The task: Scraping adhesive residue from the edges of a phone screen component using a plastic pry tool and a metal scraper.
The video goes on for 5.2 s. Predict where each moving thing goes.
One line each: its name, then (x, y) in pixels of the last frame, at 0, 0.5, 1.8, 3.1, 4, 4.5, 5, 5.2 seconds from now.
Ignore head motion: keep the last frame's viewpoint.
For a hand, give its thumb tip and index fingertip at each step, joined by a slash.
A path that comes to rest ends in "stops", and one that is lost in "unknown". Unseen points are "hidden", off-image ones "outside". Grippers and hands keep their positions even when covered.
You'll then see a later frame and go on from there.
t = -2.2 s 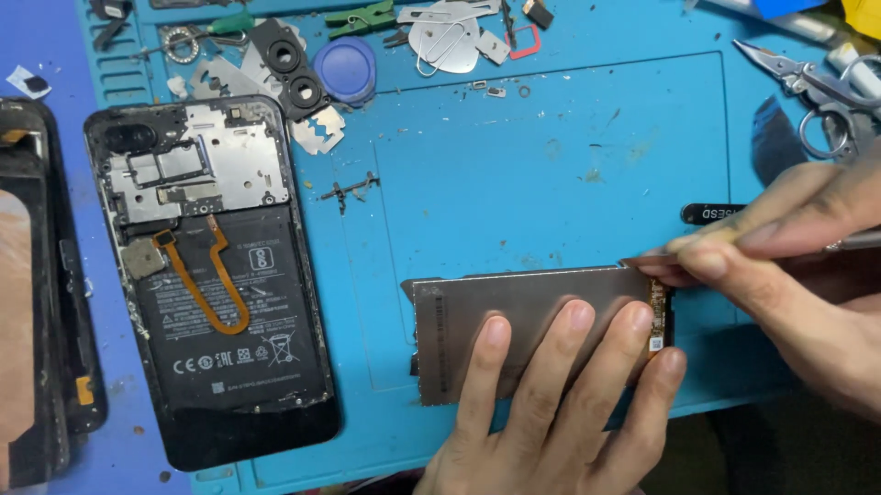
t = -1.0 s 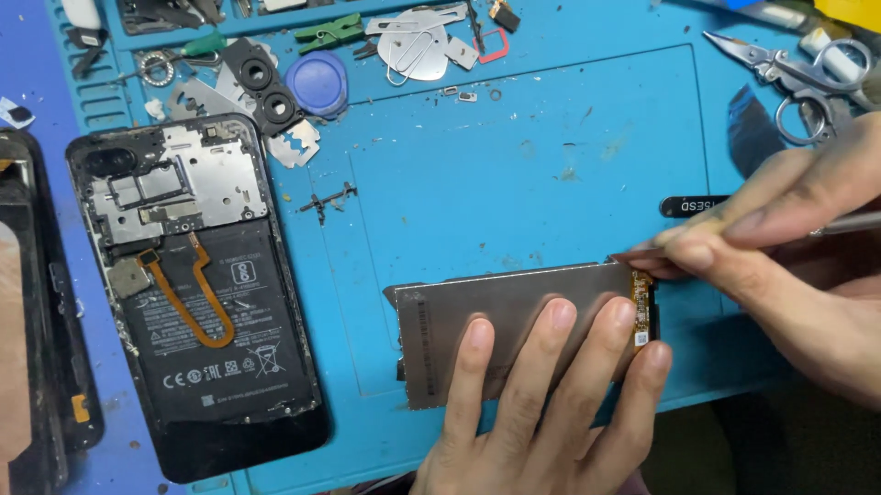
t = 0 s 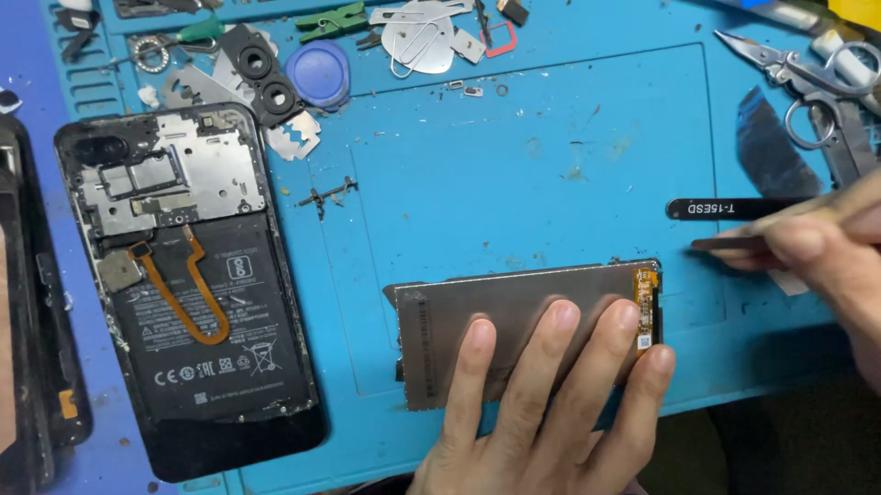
metal scalpel-style scraper: (791, 238) (731, 239) (713, 232) (714, 234) (719, 235) (717, 240) (720, 235) (723, 234)
left hand: (647, 378)/(660, 348) (642, 375)/(639, 342) (647, 394)/(634, 351) (642, 390)/(631, 355) stops
right hand: (768, 227)/(757, 253) (735, 229)/(748, 235) (690, 224)/(673, 225) (705, 224)/(690, 224) (709, 221)/(691, 228) (762, 320)/(714, 244) (718, 225)/(698, 232) (733, 222)/(712, 227)

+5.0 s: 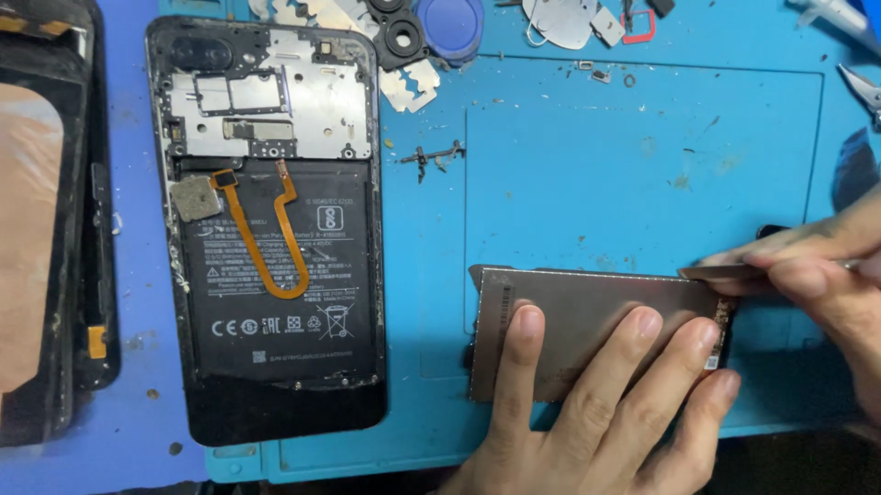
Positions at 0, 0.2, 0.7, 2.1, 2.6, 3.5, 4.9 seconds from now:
metal scalpel-style scraper: (787, 268) (789, 268) (778, 265) (751, 262) (758, 271) (712, 258) (719, 255)
left hand: (720, 407)/(726, 376) (718, 413)/(725, 375) (722, 418)/(723, 381) (724, 429)/(716, 393) (729, 426)/(713, 390) (716, 417)/(713, 378) (721, 426)/(726, 378)
right hand: (789, 258)/(762, 262) (804, 257)/(776, 260) (750, 254)/(728, 263) (706, 252)/(670, 261) (705, 251)/(689, 263) (680, 253)/(638, 269) (666, 251)/(645, 256)

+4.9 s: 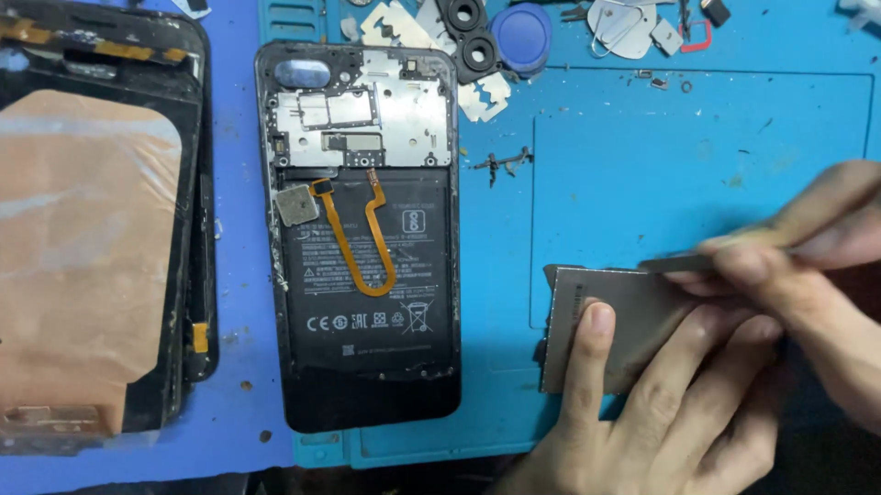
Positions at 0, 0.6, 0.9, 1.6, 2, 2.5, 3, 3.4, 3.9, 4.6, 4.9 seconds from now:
metal scalpel-style scraper: (764, 257) (795, 272) (810, 275) (816, 279) (855, 291) (828, 288) outside (766, 257) (711, 255) stops
left hand: (780, 418)/(783, 373) (786, 416)/(780, 375) (794, 413)/(778, 378) (793, 409)/(795, 374) (792, 388)/(803, 375) (796, 400)/(804, 377) (789, 398)/(818, 380) (790, 420)/(799, 387) (774, 390)/(769, 356) (771, 404)/(772, 343) (764, 394)/(767, 349)
right hand: (711, 254)/(688, 258) (745, 260)/(723, 256) (761, 261)/(750, 255) (752, 278)/(787, 277) (782, 288)/(745, 293) (764, 285)/(769, 301) (838, 270)/(816, 274) (691, 255)/(763, 256) (686, 245)/(679, 262) (692, 259)/(725, 260) (693, 254)/(720, 265)

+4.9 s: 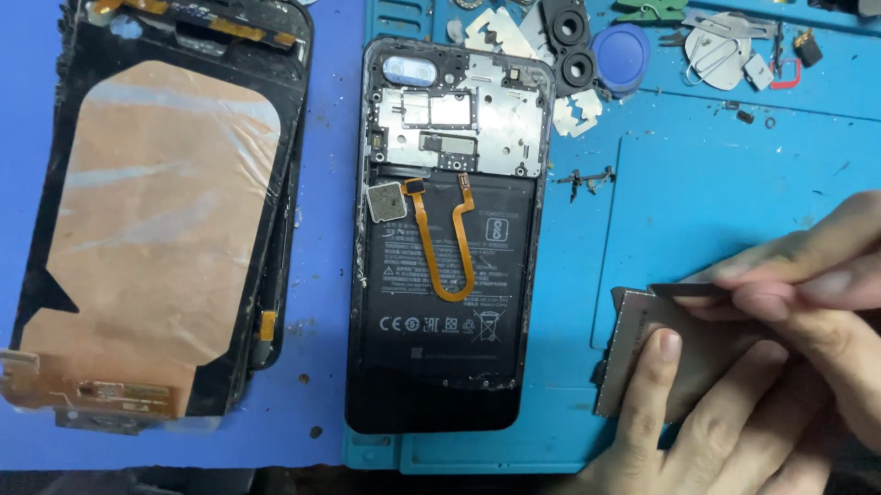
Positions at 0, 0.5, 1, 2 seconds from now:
left hand: (823, 431)/(831, 386) (828, 446)/(835, 386) stops
right hand: (757, 284)/(788, 297) (745, 285)/(786, 298) (741, 276)/(764, 310) (732, 277)/(745, 292)

